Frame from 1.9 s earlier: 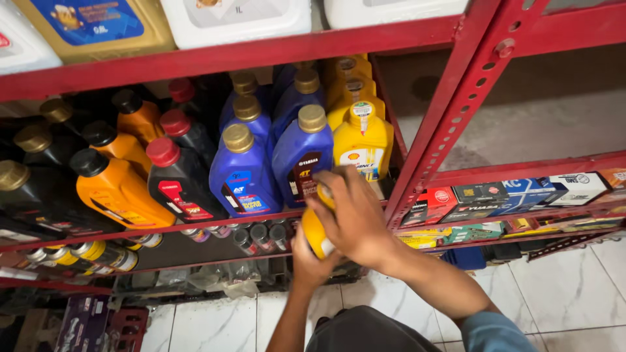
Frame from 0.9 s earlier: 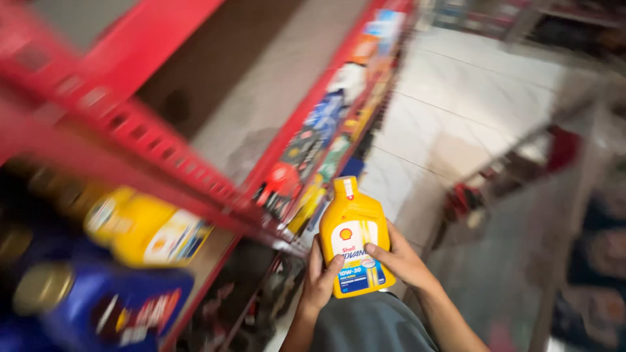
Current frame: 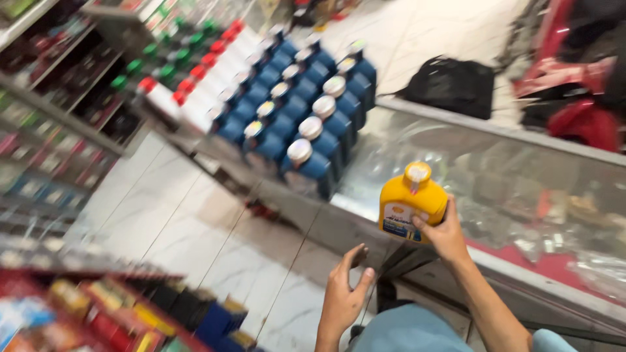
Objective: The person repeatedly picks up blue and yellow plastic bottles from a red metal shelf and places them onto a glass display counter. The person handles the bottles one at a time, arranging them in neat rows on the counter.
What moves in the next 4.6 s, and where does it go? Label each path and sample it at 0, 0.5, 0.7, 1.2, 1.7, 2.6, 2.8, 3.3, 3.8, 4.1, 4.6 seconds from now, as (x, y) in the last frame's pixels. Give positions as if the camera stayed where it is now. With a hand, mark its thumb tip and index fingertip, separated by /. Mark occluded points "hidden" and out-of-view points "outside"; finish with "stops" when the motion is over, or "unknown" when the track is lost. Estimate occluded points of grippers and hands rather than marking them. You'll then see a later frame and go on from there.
yellow Shell oil bottle: (413, 203) (442, 193) (431, 190) (416, 101) (406, 80) (405, 80) (404, 83) (395, 91) stops
left hand: (371, 269)/(363, 246) (435, 203)/(458, 165) (423, 178)/(429, 166) (408, 96)/(413, 91) (403, 75)/(414, 61) (409, 152)/(428, 120) (394, 231)/(388, 219) (331, 286)/(324, 301) outside outside unknown
right hand: (413, 218)/(430, 194) (417, 214)/(437, 187) (409, 212)/(420, 189) (398, 108)/(420, 83) (395, 98)/(418, 73) (395, 98)/(431, 66) (394, 102)/(431, 71) (387, 120)/(412, 86) unknown

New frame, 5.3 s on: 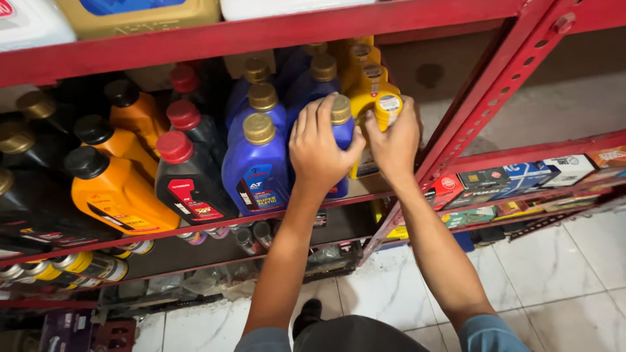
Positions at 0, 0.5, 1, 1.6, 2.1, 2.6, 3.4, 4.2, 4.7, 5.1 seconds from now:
yellow Shell oil bottle: (381, 122) (377, 155) (387, 222) (422, 297) outside outside outside outside outside outside
left hand: (356, 127)/(335, 95) (352, 122)/(332, 89) (389, 252)/(367, 208) (411, 277)/(422, 267) outside outside outside outside outside outside
right hand: (371, 113)/(390, 100) (367, 153)/(383, 125) (397, 200)/(414, 184) (421, 335)/(433, 322) outside outside outside outside outside outside

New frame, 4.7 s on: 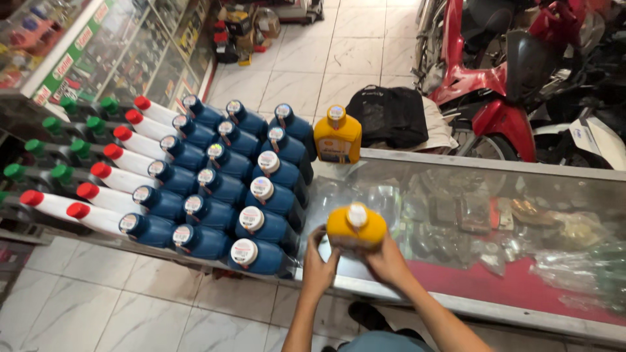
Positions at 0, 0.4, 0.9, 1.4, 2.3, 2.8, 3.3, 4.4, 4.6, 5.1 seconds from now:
yellow Shell oil bottle: (356, 228) (338, 175) (333, 158) stops
left hand: (340, 249)/(324, 226) (337, 244)/(320, 230) (326, 242)/(324, 237) (328, 251)/(318, 244) outside outside outside outside outside outside
right hand: (358, 251)/(367, 223) (337, 197)/(353, 165) (328, 179)/(346, 145) (332, 183)/(365, 157) outside outside unknown

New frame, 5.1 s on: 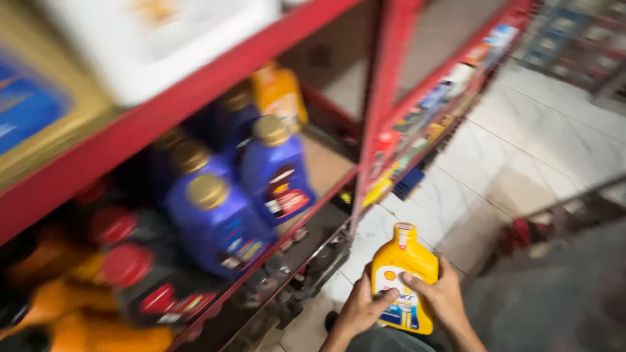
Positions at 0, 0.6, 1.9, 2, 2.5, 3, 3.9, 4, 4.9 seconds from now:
yellow Shell oil bottle: (404, 282) (599, 342) outside outside outside outside stops
left hand: (395, 291)/(385, 268) (557, 329)/(546, 310) outside outside outside outside outside outside (342, 127)/(322, 89)
right hand: (407, 273)/(419, 255) (576, 336)/(590, 325) outside outside outside outside outside outside (339, 150)/(333, 117)

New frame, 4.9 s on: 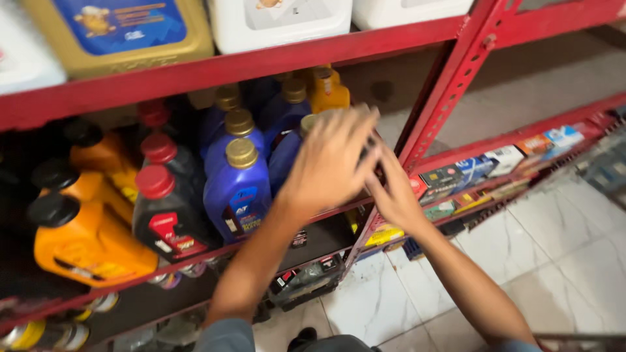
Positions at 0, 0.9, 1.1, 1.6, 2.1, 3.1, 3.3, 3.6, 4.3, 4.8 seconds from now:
yellow Shell oil bottle: (330, 93) (322, 67) (324, 71) (349, 118) (376, 164) (468, 273) (508, 314) outside outside outside
left hand: (374, 152)/(370, 114) (327, 84)/(319, 78) (339, 78)/(323, 68) (345, 61)/(346, 32) (361, 52)/(354, 45) (486, 269)/(476, 240) (531, 317)/(533, 284) outside outside outside
right hand: (366, 176)/(372, 144) (317, 105)/(330, 71) (320, 105)/(335, 78) (334, 130)/(355, 102) (373, 143)/(400, 108) (471, 296)/(483, 267) (506, 332)/(531, 312) outside outside outside

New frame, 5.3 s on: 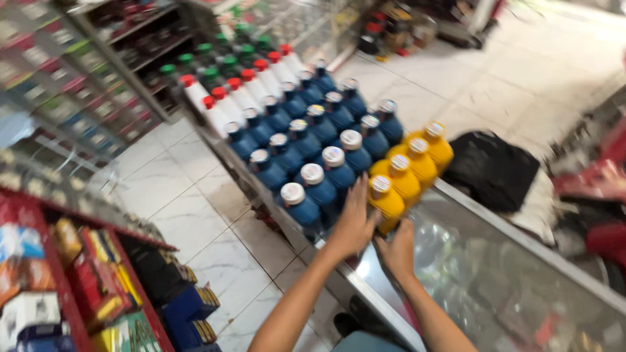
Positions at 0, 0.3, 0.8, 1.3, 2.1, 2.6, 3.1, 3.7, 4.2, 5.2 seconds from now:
yellow Shell oil bottle: outside outside outside outside outside outside outside outside outside (275, 326)
left hand: (379, 213)/(366, 177) (338, 296)/(332, 275) (274, 349)/(264, 332) outside outside outside outside outside outside (263, 319)/(257, 304)
right hand: (374, 232)/(394, 216) (374, 226)/(395, 212) (311, 247)/(323, 234) outside outside outside outside outside outside (271, 318)/(269, 291)

